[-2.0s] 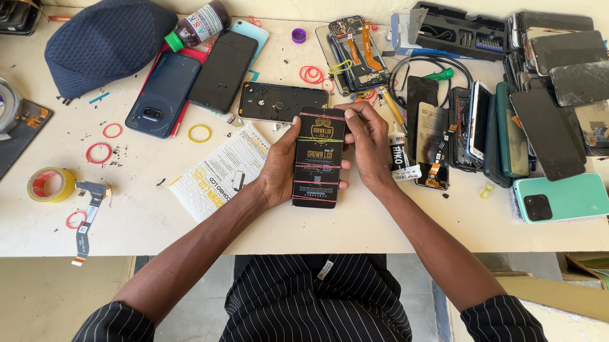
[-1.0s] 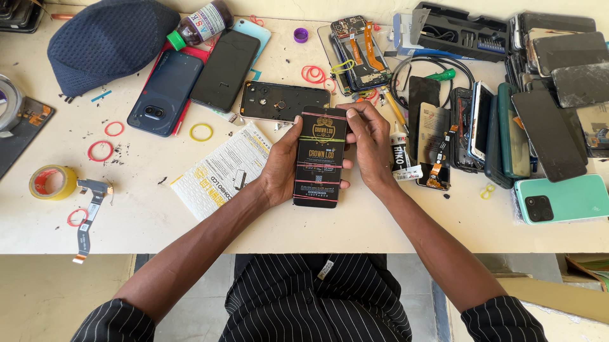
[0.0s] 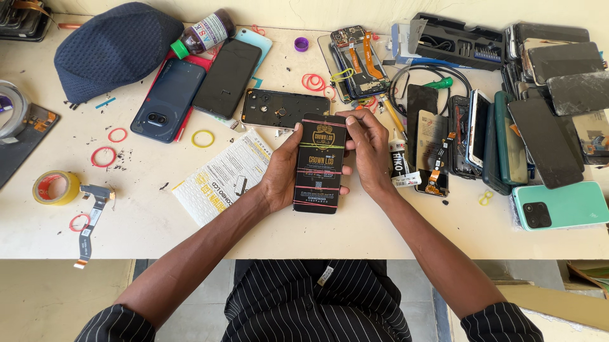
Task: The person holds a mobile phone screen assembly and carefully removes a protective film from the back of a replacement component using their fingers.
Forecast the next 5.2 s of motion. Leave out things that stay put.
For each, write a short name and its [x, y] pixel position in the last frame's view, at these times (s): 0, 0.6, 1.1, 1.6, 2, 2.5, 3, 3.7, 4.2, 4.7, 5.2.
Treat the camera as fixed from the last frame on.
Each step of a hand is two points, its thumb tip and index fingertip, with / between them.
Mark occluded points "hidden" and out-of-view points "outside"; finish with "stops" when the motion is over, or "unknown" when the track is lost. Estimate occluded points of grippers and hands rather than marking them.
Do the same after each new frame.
left hand: [298, 122]/[341, 128] [298, 123]/[341, 130] [297, 123]/[340, 129] [297, 123]/[340, 130] [270, 120]/[338, 134] [263, 121]/[329, 133] [266, 120]/[338, 132] [279, 120]/[344, 137] [276, 122]/[338, 135] [280, 119]/[341, 134] [280, 118]/[342, 134]
right hand: [348, 120]/[336, 122] [349, 120]/[337, 122] [349, 120]/[337, 122] [349, 121]/[336, 123] [354, 119]/[336, 118] [352, 118]/[336, 121] [348, 118]/[334, 122] [345, 122]/[334, 130] stops

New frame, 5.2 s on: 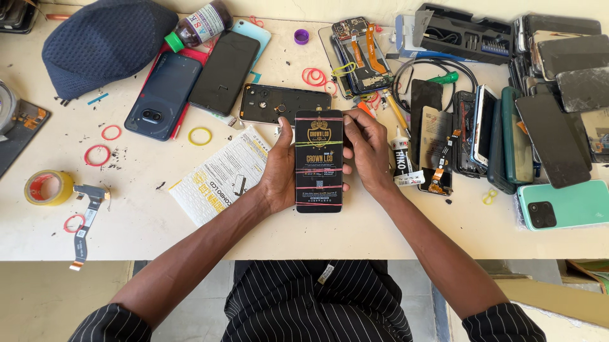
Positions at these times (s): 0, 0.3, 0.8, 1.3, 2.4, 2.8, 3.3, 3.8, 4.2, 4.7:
left hand: [278, 117]/[343, 132] [280, 118]/[342, 133] [279, 119]/[341, 133] [282, 120]/[342, 134] [283, 121]/[342, 135] [283, 121]/[342, 136] [284, 122]/[341, 134] [283, 121]/[343, 134] [283, 120]/[344, 135] [297, 119]/[348, 140]

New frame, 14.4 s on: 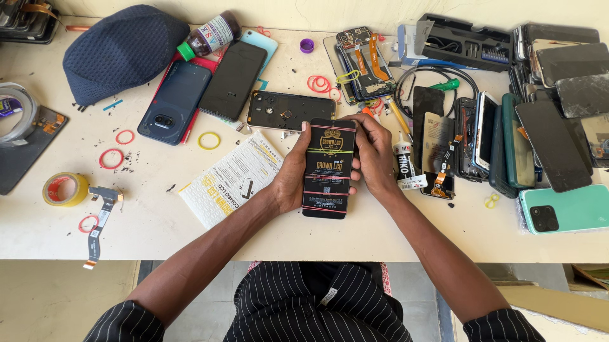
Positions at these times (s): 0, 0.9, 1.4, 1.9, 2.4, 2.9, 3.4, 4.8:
left hand: [302, 123]/[354, 141] [301, 120]/[353, 140] [303, 119]/[354, 139] [303, 121]/[349, 137] [301, 118]/[347, 138] [302, 114]/[348, 142] [301, 114]/[349, 144] [307, 132]/[343, 132]
right hand: [353, 124]/[339, 127] [353, 122]/[339, 125] [371, 112]/[343, 125] [352, 127]/[345, 110] [352, 125]/[344, 116] [355, 122]/[348, 115] [355, 124]/[348, 116] [359, 119]/[352, 112]

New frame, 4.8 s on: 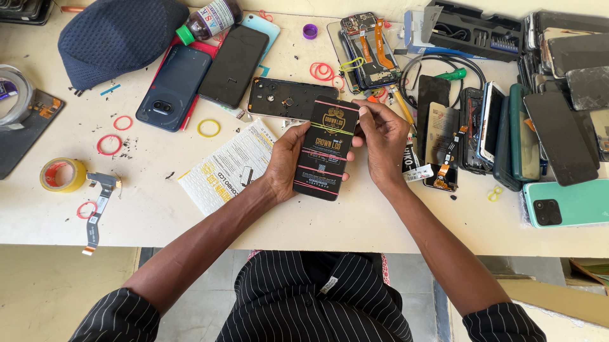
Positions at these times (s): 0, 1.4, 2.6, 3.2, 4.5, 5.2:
left hand: [307, 122]/[345, 123] [305, 130]/[346, 129] [305, 121]/[342, 126] [298, 111]/[343, 123] stops
right hand: [361, 110]/[354, 102] [361, 110]/[350, 103] [360, 109]/[350, 103] [360, 109]/[347, 103] [350, 118]/[345, 92] [347, 120]/[345, 95]

